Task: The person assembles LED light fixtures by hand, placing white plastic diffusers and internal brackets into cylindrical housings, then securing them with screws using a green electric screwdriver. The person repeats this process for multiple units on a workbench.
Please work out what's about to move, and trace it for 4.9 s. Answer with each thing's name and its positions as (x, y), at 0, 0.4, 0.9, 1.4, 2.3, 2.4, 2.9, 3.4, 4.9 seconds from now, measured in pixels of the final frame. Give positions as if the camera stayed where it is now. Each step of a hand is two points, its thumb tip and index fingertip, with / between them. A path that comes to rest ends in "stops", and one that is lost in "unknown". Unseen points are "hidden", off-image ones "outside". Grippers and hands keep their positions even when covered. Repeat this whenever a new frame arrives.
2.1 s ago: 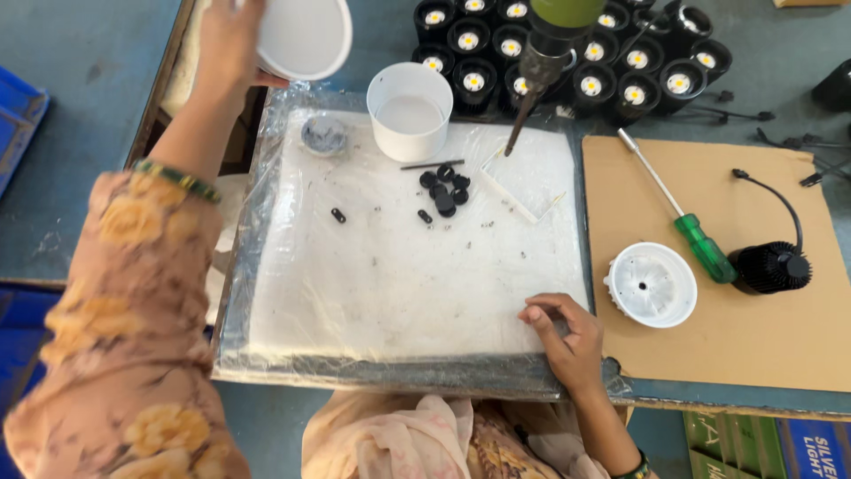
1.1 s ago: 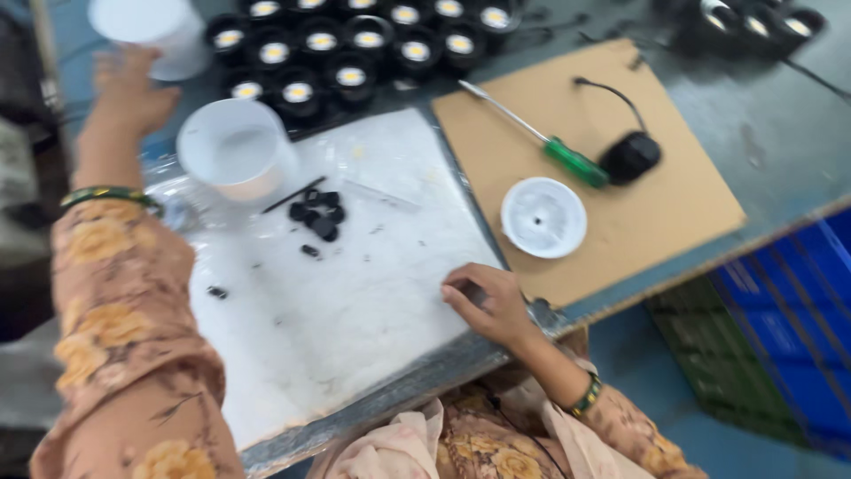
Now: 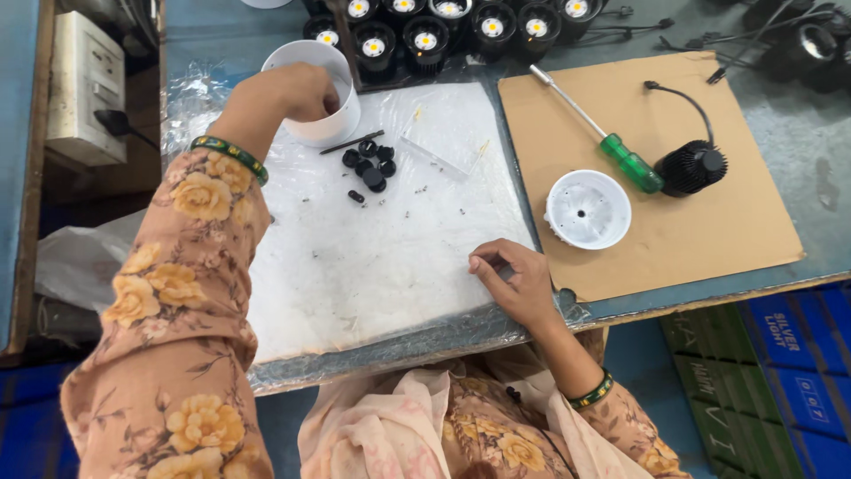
white diffuser disc: (326, 100) (317, 95) (357, 204) (372, 267) (369, 269) (369, 268) (293, 214) (331, 226) (441, 218)
white round ribbed fixture base: (586, 210) (586, 210) (586, 210) (586, 210) (586, 210) (586, 210) (521, 222) (405, 261) (419, 278)
left hand: (321, 121)/(340, 114) (325, 94)/(320, 100) (321, 207)/(336, 202) (334, 261)/(349, 245) (333, 269)/(344, 239) (334, 269)/(345, 239) (275, 228)/(292, 203) (297, 233)/(309, 204) (416, 238)/(401, 203)
right hand: (472, 260)/(477, 259) (471, 260)/(476, 258) (487, 261)/(488, 263) (582, 260)/(636, 220) (549, 262)/(628, 183) (549, 266)/(616, 174) (518, 271)/(555, 168) (429, 311)/(416, 211) (496, 227)/(495, 190)

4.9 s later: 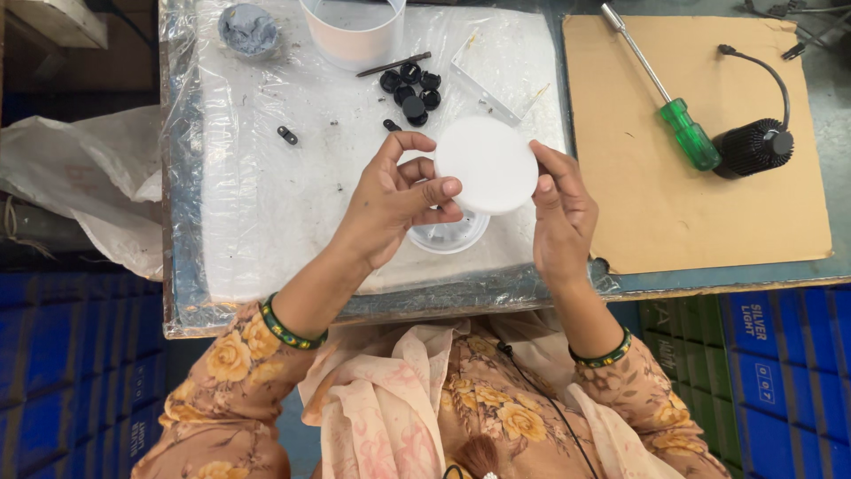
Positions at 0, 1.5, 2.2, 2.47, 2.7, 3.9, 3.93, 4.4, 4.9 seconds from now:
white diffuser disc: (485, 165) (433, 205) (433, 207) (434, 208) (436, 210) hidden hidden hidden hidden
white round ribbed fixture base: (447, 229) (434, 211) (433, 212) (434, 213) (436, 215) (467, 245) (466, 246) (466, 250) (501, 237)
left hand: (453, 184)/(434, 144) (409, 243)/(382, 206) (416, 250)/(381, 199) (416, 255)/(397, 187) (419, 258)/(403, 185) (422, 248)/(460, 226) (422, 249)/(459, 228) (424, 254)/(457, 234) (491, 268)/(512, 226)
right hand: (540, 184)/(537, 144) (466, 248)/(455, 169) (465, 247)/(455, 171) (468, 243)/(457, 173) (462, 229)/(457, 172) (489, 241)/(493, 220) (488, 240)/(492, 221) (489, 242)/(493, 225) (506, 234)/(516, 209)

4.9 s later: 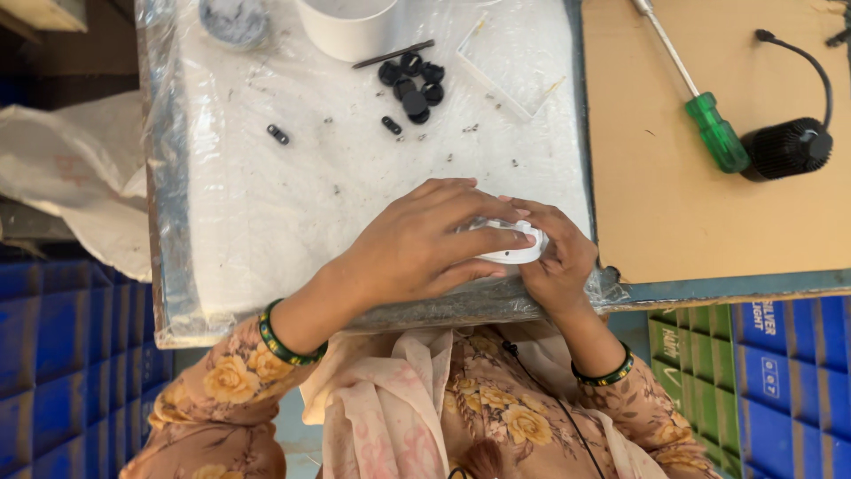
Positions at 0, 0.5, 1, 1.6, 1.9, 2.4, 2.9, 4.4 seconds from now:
white round ribbed fixture base: (507, 243) (499, 235) (499, 238) (499, 240) (498, 241) (498, 241) (498, 241) (478, 190)
left hand: (494, 278)/(518, 236) (480, 269)/(497, 235) (479, 270)/(502, 234) (485, 271)/(501, 241) (487, 270)/(497, 244) (485, 271)/(499, 242) (482, 270)/(498, 241) (481, 214)/(487, 185)
right hand: (512, 236)/(523, 211) (509, 232)/(521, 209) (509, 234)/(523, 208) (505, 235)/(520, 209) (502, 237)/(519, 211) (503, 234)/(519, 210) (502, 235)/(518, 211) (511, 215)/(505, 146)

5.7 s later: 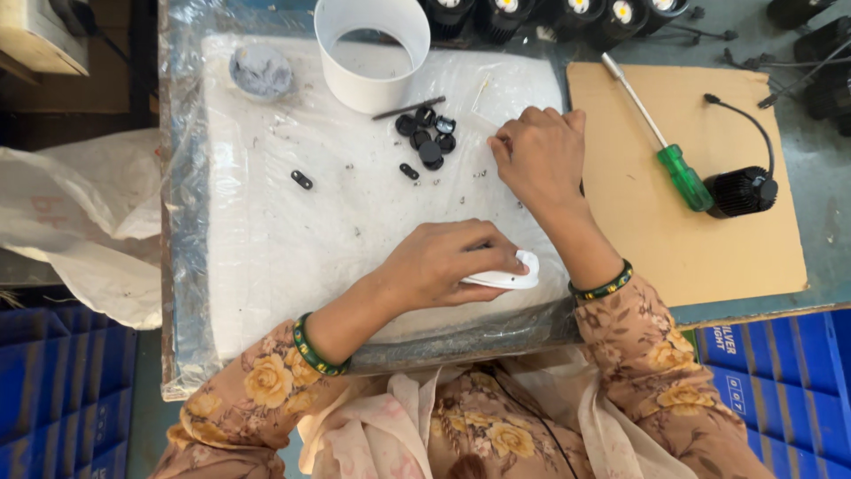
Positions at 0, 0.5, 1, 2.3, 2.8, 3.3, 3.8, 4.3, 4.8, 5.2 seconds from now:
white round ribbed fixture base: (505, 270) (507, 270) (504, 267) (512, 251) (480, 250) (468, 248) (462, 249) (458, 251) stops
green electric screwdriver: hidden hidden hidden hidden hidden outside (735, 39) (671, 14) (663, 18) (711, 37)
left hand: (498, 291)/(518, 269) (506, 291)/(522, 253) (505, 291)/(519, 243) (515, 276)/(524, 256) (486, 269)/(485, 252) (472, 267)/(467, 248) (461, 266)/(457, 244) (455, 267)/(451, 244) stops
right hand: (493, 142)/(503, 144) (507, 149)/(508, 148) (540, 268)/(535, 264) (535, 260)/(554, 244) unknown

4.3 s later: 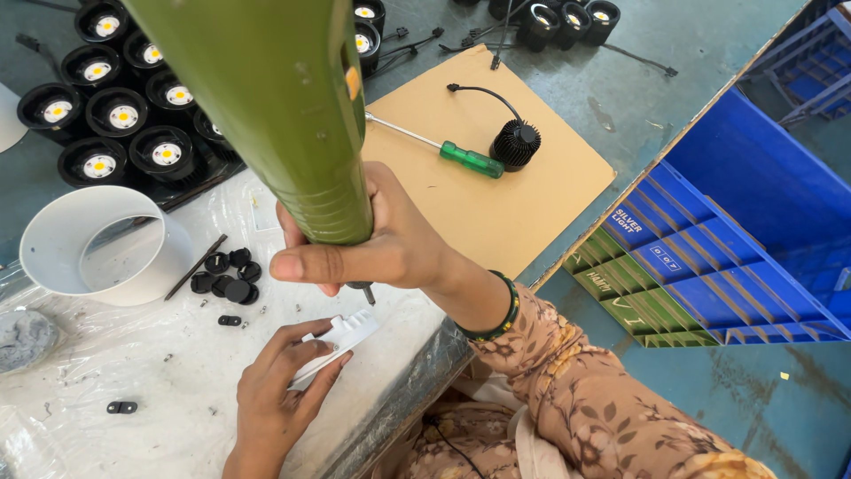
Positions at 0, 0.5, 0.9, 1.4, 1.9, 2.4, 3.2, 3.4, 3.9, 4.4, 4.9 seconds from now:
white round ribbed fixture base: (338, 343) (335, 344) (334, 343) (333, 339) (349, 328) (355, 324) (364, 323) (376, 328) (352, 316) (315, 336) (313, 339)
green electric screwdriver: (286, 113) (298, 110) (336, 105) (338, 134) (481, 140) (478, 149) (474, 192) (477, 193) (481, 111) (233, 107) outside
left hand: (346, 358)/(325, 344) (345, 357)/(323, 344) (343, 356)/(323, 343) (352, 351)/(334, 339) (372, 338)/(355, 325) (373, 335)/(356, 322) (389, 332)/(360, 308) (396, 333)/(362, 314) (371, 326)/(341, 302) (332, 336)/(306, 296) (325, 344)/(300, 307)
right hand: (285, 268)/(307, 259) (308, 272)/(329, 261) (317, 264)/(336, 256) (300, 277)/(316, 258) (443, 208)/(415, 187) (430, 213)/(408, 190) (428, 221)/(418, 203) (413, 218)/(416, 201) (370, 203)/(380, 164) (263, 244)/(252, 197) (474, 90)/(519, 31)

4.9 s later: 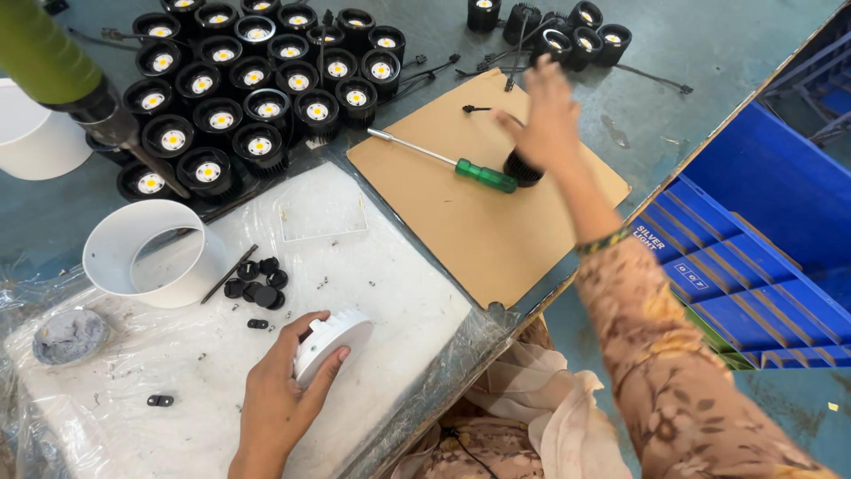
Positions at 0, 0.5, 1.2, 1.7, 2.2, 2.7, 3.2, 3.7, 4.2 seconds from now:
white round ribbed fixture base: (332, 346) (330, 349) (335, 331) (333, 345) (370, 336) (391, 348) (361, 356) (361, 347) (369, 340)
left hand: (344, 351)/(321, 315) (337, 358)/(315, 323) (307, 363)/(267, 326) (335, 358)/(326, 327) (382, 358)/(375, 330) (400, 373)/(402, 344) (375, 378)/(369, 347) (379, 364)/(370, 335) (387, 357)/(364, 319)
right hand: (488, 111)/(531, 56) (478, 174)/(484, 157) (353, 338)/(345, 306) (344, 358)/(337, 324) (383, 347)/(370, 306) (304, 304)/(288, 298) (352, 276)/(345, 268) (428, 376)/(419, 306) (420, 342)/(408, 288)

